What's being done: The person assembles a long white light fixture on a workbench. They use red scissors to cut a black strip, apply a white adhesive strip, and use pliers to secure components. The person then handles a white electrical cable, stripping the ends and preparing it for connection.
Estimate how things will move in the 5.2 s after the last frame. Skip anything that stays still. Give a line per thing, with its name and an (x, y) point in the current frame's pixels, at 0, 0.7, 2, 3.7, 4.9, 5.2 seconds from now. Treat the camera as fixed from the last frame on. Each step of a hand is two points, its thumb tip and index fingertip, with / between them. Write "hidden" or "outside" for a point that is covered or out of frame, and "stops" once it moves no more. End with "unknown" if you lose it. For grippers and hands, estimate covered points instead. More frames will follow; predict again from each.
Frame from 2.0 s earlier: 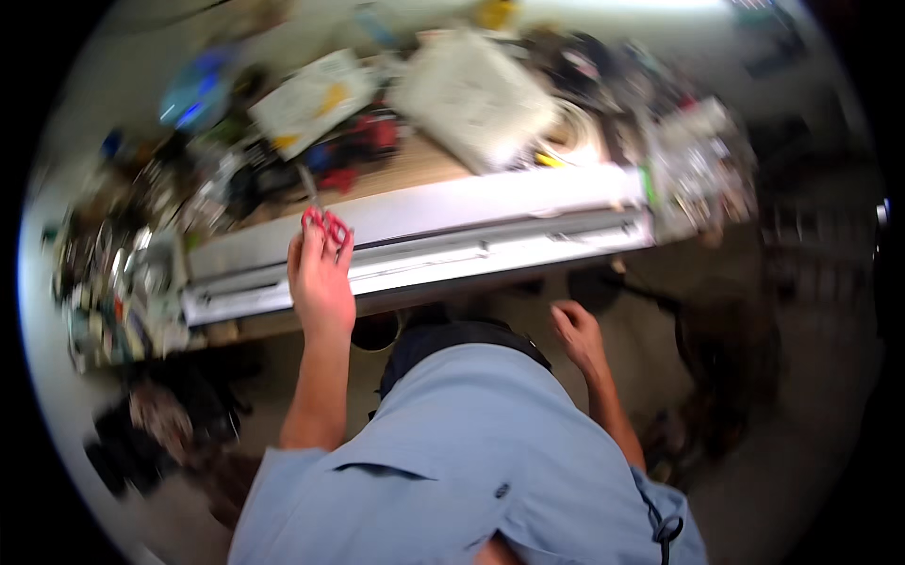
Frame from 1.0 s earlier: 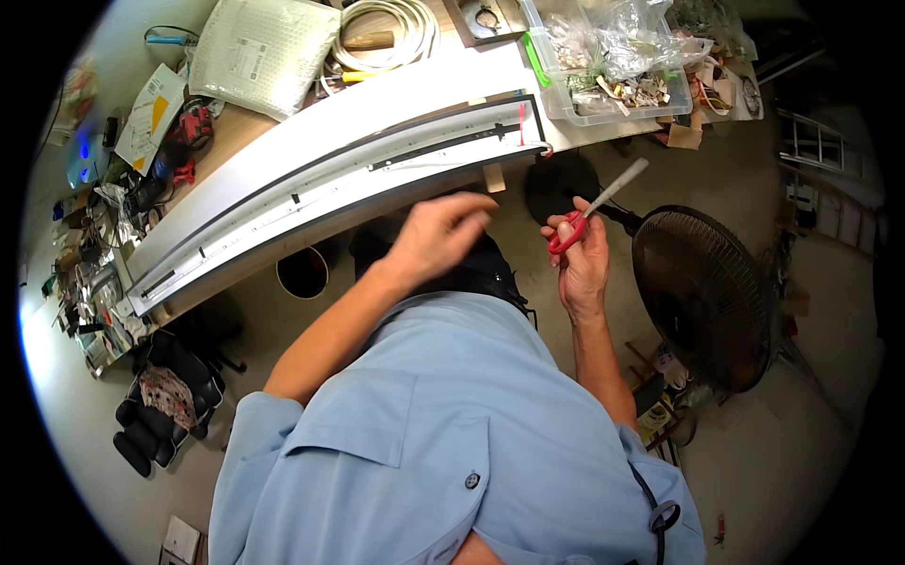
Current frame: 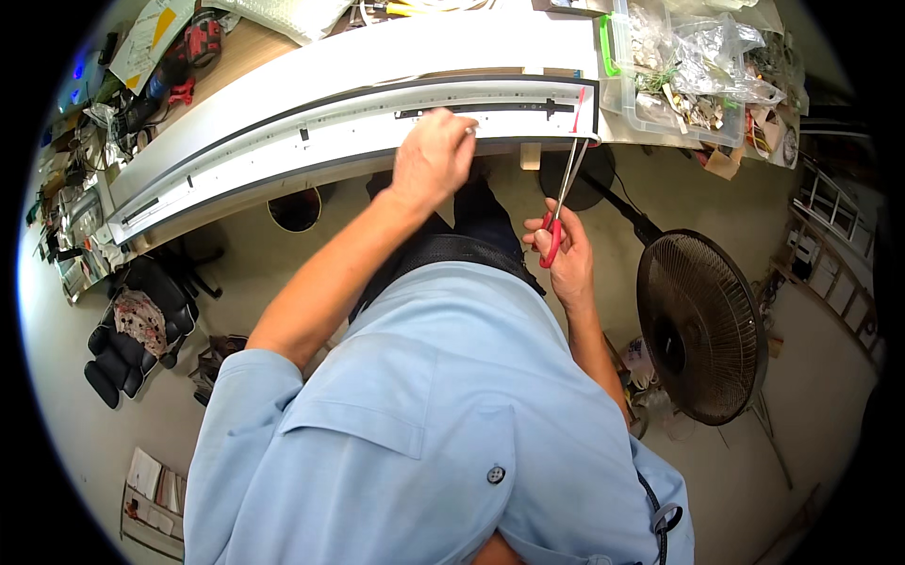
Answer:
red-handled scissors: (557, 218) (494, 205) (489, 179) (645, 44) (639, 51) (639, 51)
short LED strip piece with red wires: (544, 136) (533, 134) (511, 139) (510, 146) (510, 135) (474, 228)
left hand: (474, 141)/(474, 128) (472, 125)/(471, 115) (469, 137)/(466, 128) (457, 115)/(462, 103) (461, 104)/(456, 89) (461, 103)/(456, 90)
right hand: (536, 231)/(547, 202) (477, 212)/(484, 195) (472, 188)/(473, 173) (649, 44)/(660, 43) (529, 161)/(535, 159) (509, 216)/(507, 211)

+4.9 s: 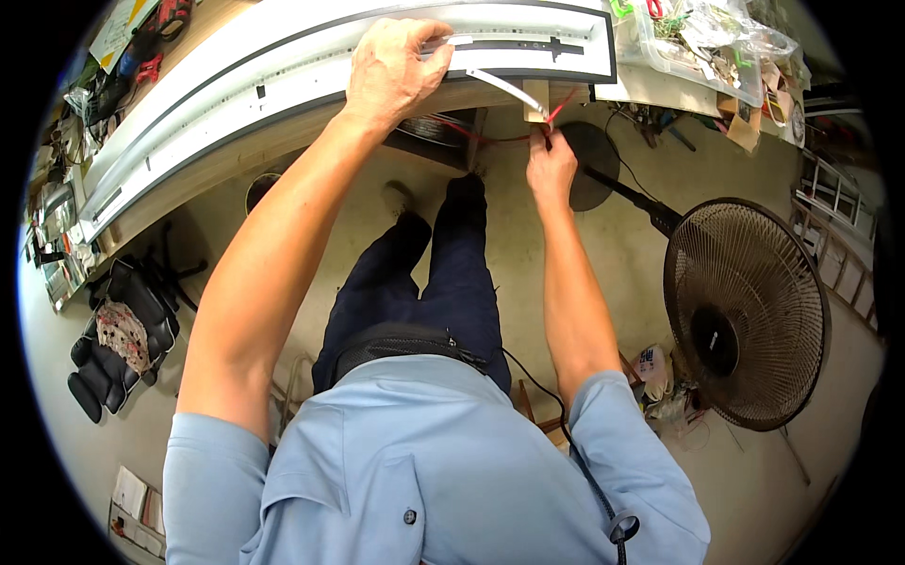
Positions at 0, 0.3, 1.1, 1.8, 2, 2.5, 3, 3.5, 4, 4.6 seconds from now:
long white LED strip: (229, 119) (233, 120) (283, 105) (238, 124) (229, 129) (226, 141) (237, 132) stops
short LED strip piece with red wires: (513, 92) (474, 209) hidden hidden hidden hidden hidden hidden hidden hidden
left hand: (450, 47)/(445, 33) (451, 47)/(444, 34) (445, 55)/(448, 35) (441, 69)/(444, 59) (437, 64)/(441, 59) (421, 60)/(441, 37) (399, 54)/(423, 38) (374, 85)/(368, 79) (365, 86)/(365, 84) (371, 91)/(368, 82)
right hand: (536, 136)/(542, 135) (515, 202)/(512, 198) (432, 138)/(437, 130) (463, 209)/(468, 208) (492, 200)/(491, 203) (558, 153)/(555, 149) (491, 62)/(497, 58) (470, 65)/(463, 57) (470, 66)/(470, 64) (395, 66)/(409, 65)

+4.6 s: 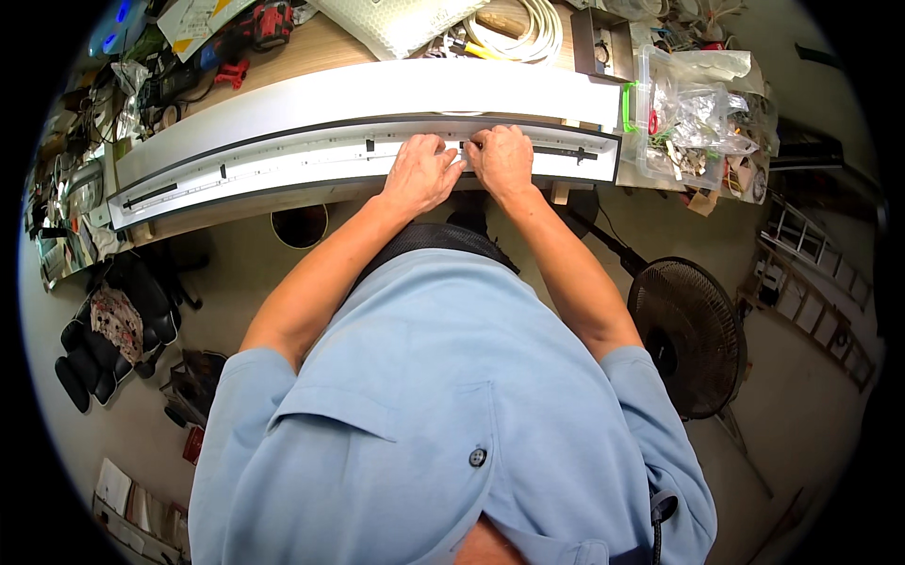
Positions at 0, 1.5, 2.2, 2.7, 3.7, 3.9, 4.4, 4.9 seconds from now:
white padded envelope: (396, 20) (396, 20) (396, 20) (396, 20) outside (350, 58) (366, 89) (466, 135)
left hand: (459, 167)/(453, 155) (311, 173)/(320, 162) (322, 184)/(336, 175) (321, 187)/(333, 177) (178, 69)/outside (172, 148)/(285, 35) (340, 119)/(351, 72) (385, 147)/(408, 110)
right hand: (471, 145)/(479, 144) (578, 169)/(581, 166) (536, 21)/(554, 17) outside (522, 49)/(516, 29) (533, 78)/(526, 56) (518, 101)/(509, 81) (568, 131)/(570, 116)

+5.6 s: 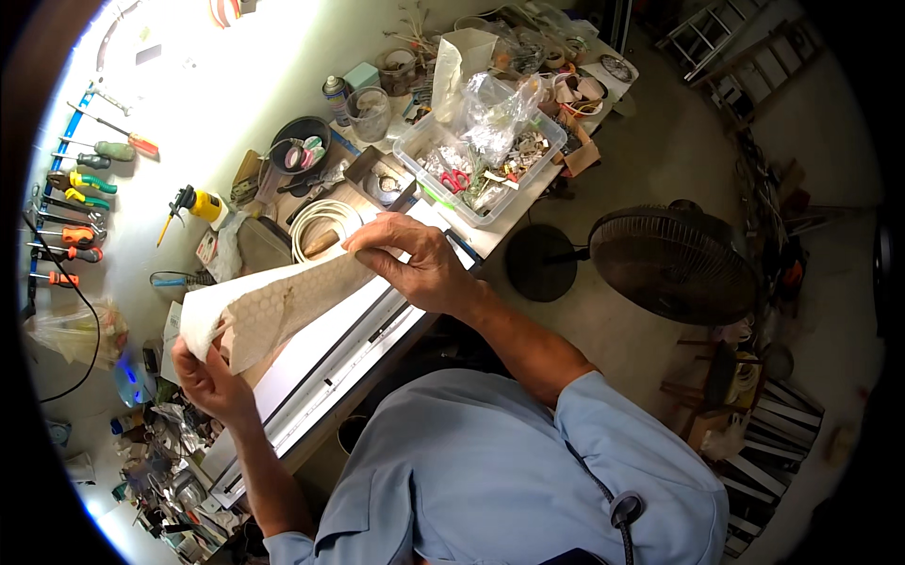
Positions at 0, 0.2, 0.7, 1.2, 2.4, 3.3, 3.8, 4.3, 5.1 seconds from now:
long white LED strip: (318, 397) (318, 397) (318, 397) (318, 397) (318, 397) (330, 402) (324, 405) (324, 403) (338, 396)
white padded envelope: (276, 304) (304, 281) (441, 68) outside hidden hidden hidden hidden hidden
white connector with short cable: hidden (227, 291) (198, 309) (321, 427) (345, 355) (459, 254) (443, 296) (428, 289) (417, 307)
left hand: (203, 338)/(212, 332) (202, 303)/(212, 297) (195, 335)/(206, 320) (321, 472)/(328, 464) (315, 385)/(293, 374) (412, 335)/(409, 329) (406, 313)/(406, 312) stops
right hand: (366, 257)/(355, 249) (391, 229)/(380, 220) (534, 91)/(527, 93) (538, 40)/(541, 35) (348, 348)/(344, 339) (462, 263)/(462, 260) (449, 293)/(457, 295) (434, 287)/(439, 283) (422, 297)/(422, 294)

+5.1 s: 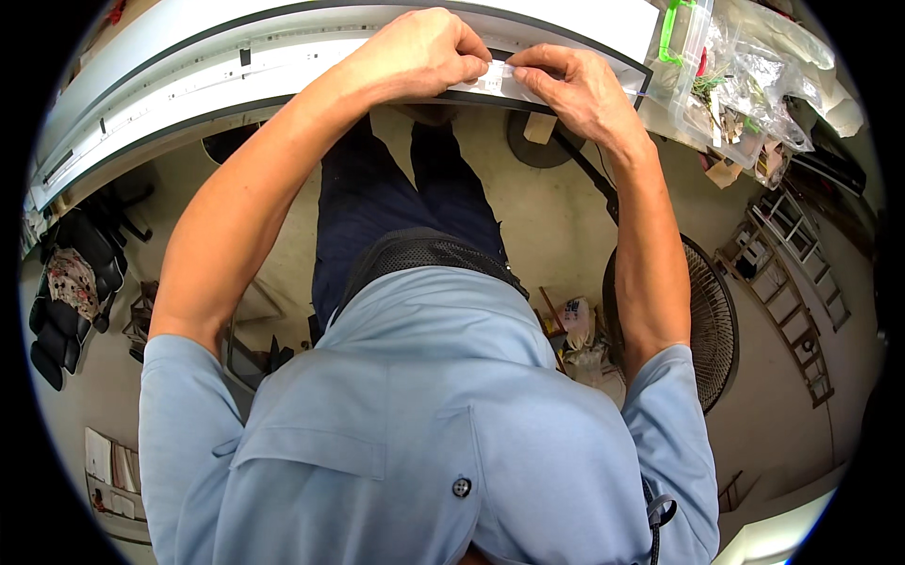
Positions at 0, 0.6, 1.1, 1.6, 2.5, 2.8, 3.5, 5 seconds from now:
right hand: (525, 72)/(519, 65) (523, 71)/(518, 64) (512, 74)/(513, 68) (510, 80)/(510, 79) (508, 85)/(503, 81) (504, 84)/(503, 81) (505, 79)/(503, 80) (504, 74)/(496, 77)

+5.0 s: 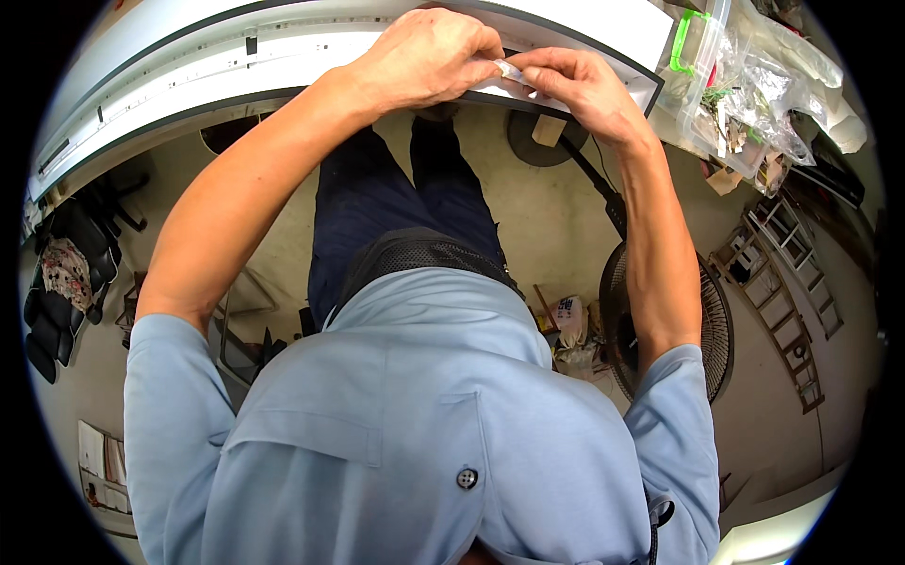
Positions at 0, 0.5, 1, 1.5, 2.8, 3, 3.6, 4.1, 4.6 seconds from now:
long white LED strip: (247, 66) (249, 64) (252, 63) (250, 63) (202, 83) (205, 78) (205, 83) (209, 87) (200, 85)
white connector with short cable: (511, 71) (511, 63) (511, 59) (509, 60) (509, 65) (509, 64) (529, 66) (517, 63) (512, 69)
left hand: (499, 71)/(491, 56) (504, 70)/(495, 56) (507, 67)/(487, 61) (501, 70)/(498, 58) (494, 76)/(487, 69) (502, 78)/(491, 72) (518, 82)/(508, 83) (509, 69)/(501, 69) (508, 77)/(501, 68)
right hand: (519, 76)/(510, 78) (523, 73)/(522, 59) (522, 68)/(524, 58) (520, 67)/(518, 66) (521, 83)/(518, 67) (522, 82)/(516, 65) (532, 77)/(532, 64) (525, 79)/(522, 69) (512, 79)/(515, 71)

